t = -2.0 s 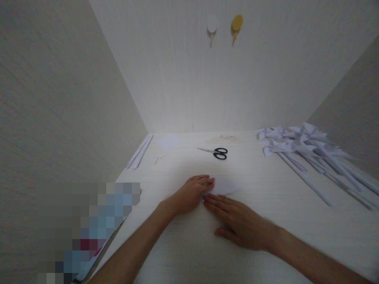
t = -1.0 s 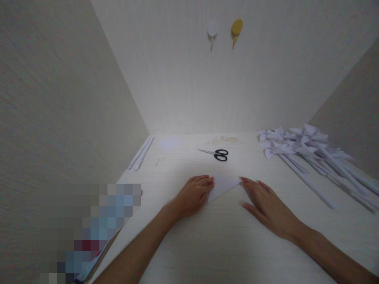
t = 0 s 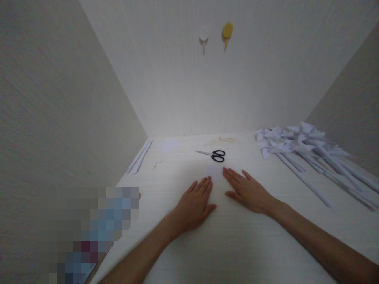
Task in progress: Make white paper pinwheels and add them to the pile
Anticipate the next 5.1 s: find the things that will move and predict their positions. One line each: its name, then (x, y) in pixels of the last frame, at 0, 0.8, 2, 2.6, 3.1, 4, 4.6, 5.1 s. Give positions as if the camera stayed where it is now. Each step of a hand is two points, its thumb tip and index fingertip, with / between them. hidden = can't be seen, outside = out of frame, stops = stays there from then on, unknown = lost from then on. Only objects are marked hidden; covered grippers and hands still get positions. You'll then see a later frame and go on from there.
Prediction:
white paper square: (217, 175) (228, 173) (210, 176) (213, 173) (219, 179) (220, 181) (218, 173) (210, 178)
left hand: (216, 205)/(215, 184) (235, 195)/(230, 173) (210, 206)/(208, 184) (201, 203)/(203, 187) (217, 192)/(217, 177) (212, 187)/(215, 185) (203, 173)/(203, 174) (208, 174)/(207, 182)
right hand: (226, 194)/(221, 173) (231, 188)/(227, 170) (218, 198)/(214, 178) (231, 184)/(229, 170) (228, 186)/(228, 184) (231, 180)/(228, 182) (239, 170)/(232, 168) (225, 200)/(217, 189)

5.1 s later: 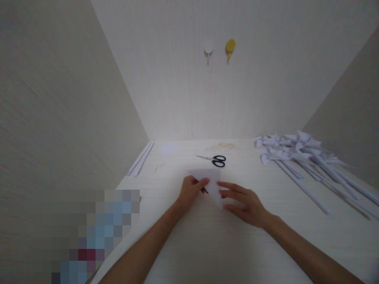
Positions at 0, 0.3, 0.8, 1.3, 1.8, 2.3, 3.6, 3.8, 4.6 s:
white paper square: (212, 183) (220, 197) (219, 196) (219, 184) (217, 181) (224, 192) (203, 167) (197, 163) (208, 154)
black-handled scissors: (214, 159) (214, 159) (214, 159) (214, 159) (214, 159) (214, 159) (214, 160) (219, 157) (223, 186)
left hand: (210, 179)/(208, 186) (221, 192)/(218, 194) (202, 172)/(204, 183) (220, 192)/(215, 197) (214, 183)/(213, 190) (217, 187)/(215, 196) (201, 174)/(201, 175) (197, 170)/(196, 172) (207, 161)/(210, 163)
right hand: (226, 205)/(218, 194) (225, 187)/(229, 195) (225, 188)/(232, 198) (229, 181)/(230, 187) (229, 183)/(231, 189) (230, 185)/(229, 184) (217, 163)/(218, 162) (222, 160)/(223, 160) (219, 192)/(230, 203)

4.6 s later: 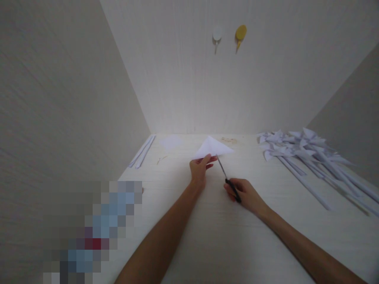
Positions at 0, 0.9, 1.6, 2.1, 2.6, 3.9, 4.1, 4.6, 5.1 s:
white paper square: (212, 148) (212, 147) (212, 148) (212, 147) (203, 145) (218, 168) (215, 181) (216, 189) (218, 188)
black-handled scissors: (227, 179) (226, 180) (226, 180) (225, 180) (224, 178) (224, 158) stops
left hand: (211, 154)/(213, 157) (211, 155)/(213, 156) (212, 155)/(213, 157) (211, 155)/(213, 156) (204, 153)/(205, 154) (212, 166)/(205, 165) (209, 176)/(199, 175) (224, 193)/(213, 197) (217, 185)/(217, 187)
right hand: (222, 185)/(233, 195) (221, 186)/(232, 196) (221, 186)/(232, 196) (220, 185)/(231, 195) (222, 185)/(232, 192) (232, 160)/(230, 168) (218, 181)/(220, 187) (215, 205)/(227, 202) (220, 187)/(221, 186)

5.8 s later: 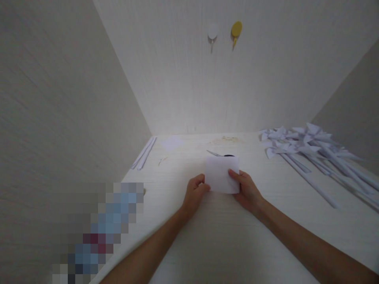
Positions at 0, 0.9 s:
white paper square: (222, 174) (215, 187)
left hand: (210, 186)/(213, 186) (216, 183)/(216, 177)
right hand: (227, 170)/(224, 171) (221, 180)/(219, 183)

